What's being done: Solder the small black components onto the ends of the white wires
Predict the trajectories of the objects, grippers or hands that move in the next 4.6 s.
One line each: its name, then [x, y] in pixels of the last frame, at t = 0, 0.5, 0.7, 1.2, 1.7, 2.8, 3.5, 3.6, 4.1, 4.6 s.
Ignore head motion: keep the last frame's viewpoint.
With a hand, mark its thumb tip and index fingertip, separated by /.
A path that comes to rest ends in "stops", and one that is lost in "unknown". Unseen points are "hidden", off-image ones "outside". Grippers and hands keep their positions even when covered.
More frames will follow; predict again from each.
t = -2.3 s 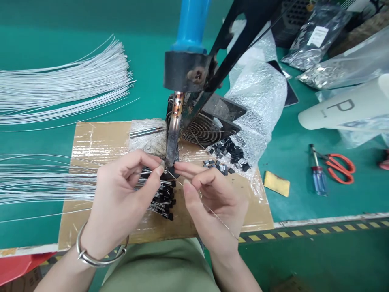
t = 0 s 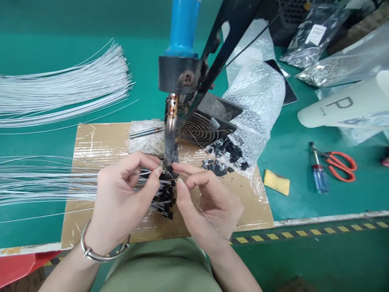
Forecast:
right hand: [178, 183]/[181, 194] [177, 186]/[180, 194] [177, 186]/[180, 195] [177, 184]/[179, 194] [177, 185]/[178, 193] [175, 185]/[177, 192] [174, 184]/[175, 189] stops

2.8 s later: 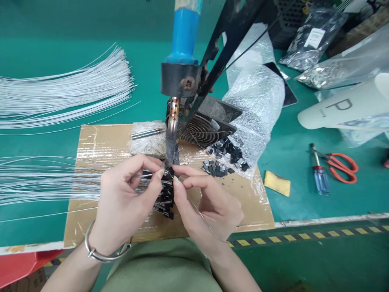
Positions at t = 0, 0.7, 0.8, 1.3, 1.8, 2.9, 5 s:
right hand: [177, 185]/[178, 191] [175, 184]/[177, 189] [175, 184]/[177, 188] [176, 184]/[176, 187] [176, 183]/[176, 188] [176, 181]/[177, 187] [305, 171]/[256, 172]

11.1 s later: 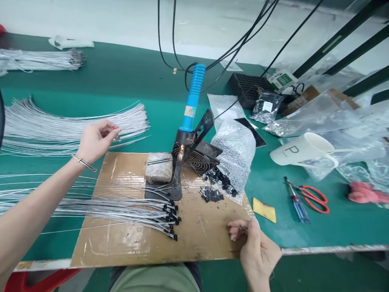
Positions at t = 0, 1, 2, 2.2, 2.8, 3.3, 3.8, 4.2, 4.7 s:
thin solder wire: [246, 232] [190, 262] [198, 234] [202, 234] [200, 221] [199, 215] [200, 214] [202, 213] [203, 211]
pair of white wires: [64, 144] [97, 197] [107, 204] [112, 202] [111, 197] stops
left hand: [120, 132]/[118, 133] [157, 208]/[154, 214] [166, 220]/[166, 224] [171, 217]/[168, 228] [170, 206]/[166, 215] [167, 206]/[165, 214] [169, 208]/[166, 217] [169, 206]/[167, 213] [169, 203]/[168, 209]
right hand: [252, 221]/[230, 225] [172, 240]/[172, 205] [173, 221]/[177, 231] [179, 218]/[180, 227] [182, 209]/[176, 206] [176, 207]/[173, 207] [179, 207]/[177, 213] [181, 206]/[176, 209] [181, 203]/[177, 205]

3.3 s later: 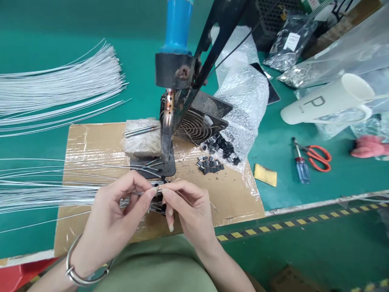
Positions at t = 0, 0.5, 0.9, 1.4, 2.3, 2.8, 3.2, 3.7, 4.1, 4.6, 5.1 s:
thin solder wire: [193, 199] [195, 197] [198, 195] [199, 194] [199, 196] [199, 195] [202, 194] [233, 209] [240, 200] [211, 198] [201, 203]
pair of white wires: [74, 187] [78, 190] [79, 189] [79, 188] [79, 189] [79, 189] [81, 188] [77, 187] [78, 186] [80, 186] [84, 185]
small black component: hidden hidden hidden hidden hidden hidden hidden [204, 167] [211, 171] [175, 182] [165, 184]
left hand: [152, 190]/[151, 199] [155, 192]/[152, 202] [155, 190]/[154, 197] [155, 186]/[155, 193] [154, 190]/[154, 194] [155, 190]/[154, 191] [157, 186]/[156, 190] [152, 184]/[154, 186] [153, 184]/[154, 186] [155, 186]/[154, 188] [159, 188]/[163, 192]
right hand: [164, 192]/[160, 191] [167, 193]/[166, 198] [169, 190]/[164, 193] [170, 187]/[165, 189] [169, 191]/[166, 193] [170, 188]/[167, 189] [171, 187]/[166, 187] [208, 171]/[208, 169] [214, 172]/[214, 171] [179, 178]/[178, 178] [168, 182]/[167, 182]

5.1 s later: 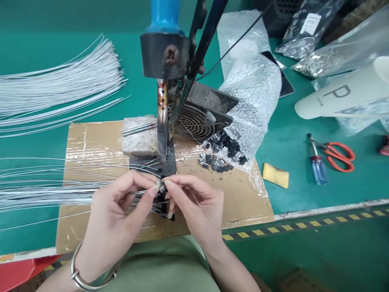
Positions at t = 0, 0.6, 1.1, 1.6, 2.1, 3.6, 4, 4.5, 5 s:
thin solder wire: [201, 208] [195, 193] [194, 189] [197, 204] [200, 201] [201, 202] [201, 203] [196, 208] [195, 207]
pair of white wires: [75, 187] [76, 185] [75, 182] [76, 179] [75, 177] [70, 179] stops
small black component: [163, 186] [162, 180] [162, 174] [164, 170] [163, 166] stops
left hand: [156, 189]/[160, 194] [157, 183]/[158, 188] [158, 178]/[156, 183] [156, 173]/[155, 178] [157, 169]/[156, 173] [155, 168]/[156, 171] [156, 168]/[157, 170] [156, 168]/[156, 172] [155, 169]/[154, 173]
right hand: [166, 184]/[164, 183] [194, 182]/[185, 160] [196, 185]/[194, 197] [175, 182]/[180, 190] [174, 176]/[180, 185] [174, 175]/[179, 186] [175, 178]/[180, 188] [172, 181]/[177, 188] [172, 182]/[175, 187]

